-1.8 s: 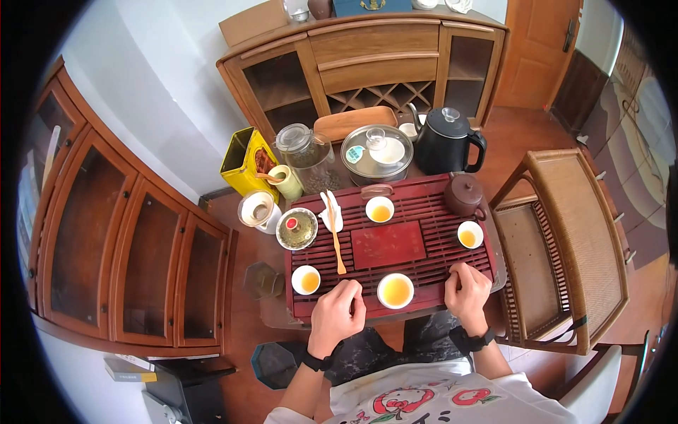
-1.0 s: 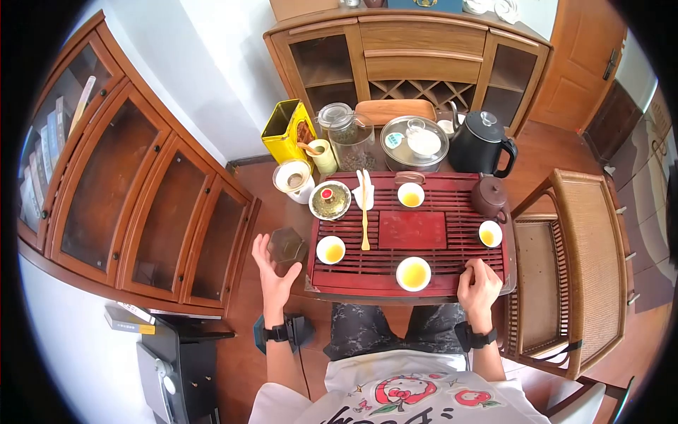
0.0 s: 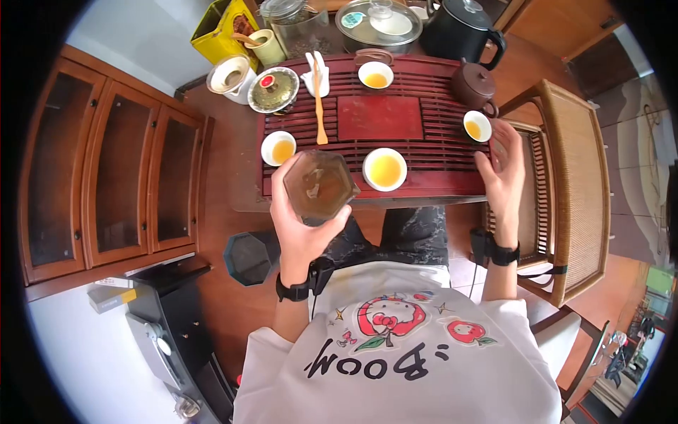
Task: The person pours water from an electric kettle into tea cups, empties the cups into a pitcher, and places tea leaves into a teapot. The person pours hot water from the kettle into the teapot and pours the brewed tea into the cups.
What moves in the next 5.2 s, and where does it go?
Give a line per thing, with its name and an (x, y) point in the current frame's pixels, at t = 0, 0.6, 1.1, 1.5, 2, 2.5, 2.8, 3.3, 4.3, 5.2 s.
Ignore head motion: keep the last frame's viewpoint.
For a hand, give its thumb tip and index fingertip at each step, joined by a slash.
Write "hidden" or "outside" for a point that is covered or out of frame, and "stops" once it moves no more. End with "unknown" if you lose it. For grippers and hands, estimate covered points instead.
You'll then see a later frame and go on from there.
smoky faceted glass pitcher: (319, 187) (332, 169) (331, 171) (331, 169) (332, 170) (333, 169) (334, 169) (332, 170) (333, 169) (329, 186)
small dark teacup with white interior: (477, 127) (462, 124) (325, 175) (337, 162) (434, 118) (411, 118) (393, 125) stops
small dark teacup with white interior: (375, 76) (375, 76) (375, 76) (375, 76) (375, 76) (375, 76) (375, 76) (374, 84) (385, 79) (372, 96)
left hand: (347, 208)/(300, 154) (353, 193)/(315, 142) (354, 195)/(314, 143) (356, 191)/(317, 142) (353, 192)/(317, 142) (354, 191)/(317, 144) (354, 192)/(317, 143) (354, 191)/(316, 145) (355, 192)/(316, 143) (354, 209)/(313, 158)
right hand: (479, 153)/(498, 121) (457, 141)/(468, 105) (356, 187)/(317, 147) (361, 178)/(329, 132) (436, 136)/(439, 102) (422, 135)/(421, 91) (384, 102)/(377, 62) (375, 96)/(365, 64) (388, 95)/(375, 64) (315, 133)/(277, 111)

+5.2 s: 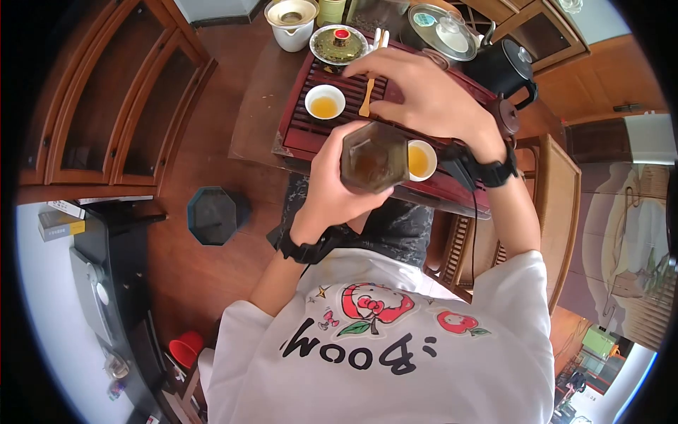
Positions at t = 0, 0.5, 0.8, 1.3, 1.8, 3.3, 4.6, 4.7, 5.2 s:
smoky faceted glass pitcher: (374, 157) (324, 174) (325, 154) (339, 156) (339, 148) (357, 155) stops
patterned teacup with white interior: (324, 103) (334, 97) (358, 128) (360, 148) (412, 90) (404, 98) stops
larger white teacup: (418, 160) (418, 160) (418, 160) (418, 160) (418, 160) (426, 154) (429, 138) stops
left hand: (389, 187)/(369, 124) (342, 199)/(310, 140) (348, 177)/(315, 119) (365, 175)/(337, 119) (355, 170)/(327, 116) (373, 181)/(348, 125) stops
right hand: (382, 101)/(355, 64) (347, 116)/(310, 85) (374, 148)/(341, 107) (381, 164)/(348, 130) (409, 108)/(398, 69) (420, 179)/(428, 124) (419, 153)/(442, 132) (414, 153)/(438, 135) (423, 171)/(444, 144)

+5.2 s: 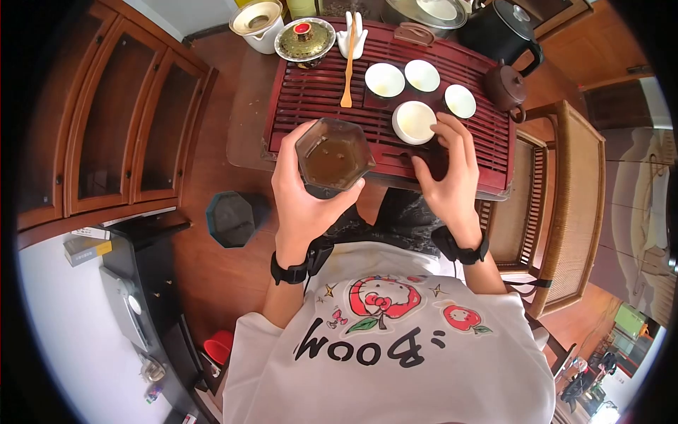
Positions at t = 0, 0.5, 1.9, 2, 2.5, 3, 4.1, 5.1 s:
smoky faceted glass pitcher: (333, 155) (332, 140) (240, 107) (241, 105) (242, 105) (241, 105) (287, 71) (571, 154)
black gooseneck electric kettle: (499, 33) (499, 33) (499, 33) (499, 33) (502, 33) (538, 20) (511, 162) (524, 176)
left hand: (358, 178)/(319, 121) (358, 165)/(319, 110) (262, 112)/(231, 86) (263, 111)/(229, 87) (264, 113)/(231, 88) (263, 113)/(232, 88) (325, 98)/(272, 27) (546, 139)/(576, 156)
right hand: (418, 157)/(436, 125) (487, 161)/(487, 152) (495, 160)/(492, 156) (523, 148)/(519, 140) (535, 39)/(526, 49) (580, 34)/(570, 40) (559, 204)/(545, 187) (567, 200)/(544, 183)

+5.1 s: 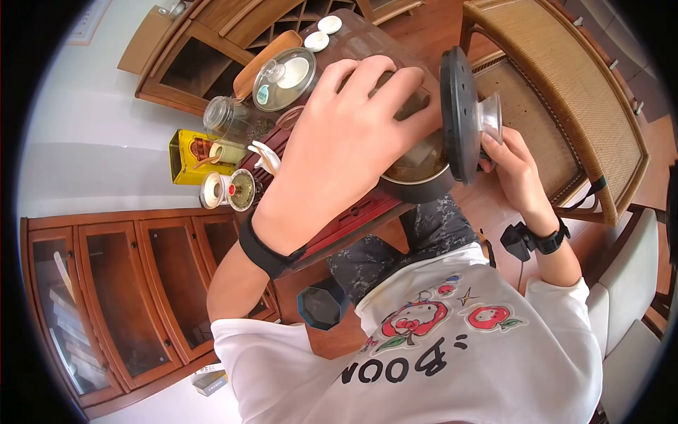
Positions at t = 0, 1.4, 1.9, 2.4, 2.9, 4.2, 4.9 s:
smoky faceted glass pitcher: (408, 106) (247, 251) (249, 248) stops
black gooseneck electric kettle: (422, 154) (322, 10) (337, 35) stops
left hand: (367, 132)/(414, 100) (261, 249)/(232, 245) (263, 245)/(233, 242) stops
right hand: (480, 129)/(454, 132) outside outside/(371, 6) (447, 25)/(449, 16) (499, 295)/(496, 280) (498, 289)/(500, 273) (499, 292)/(493, 282)

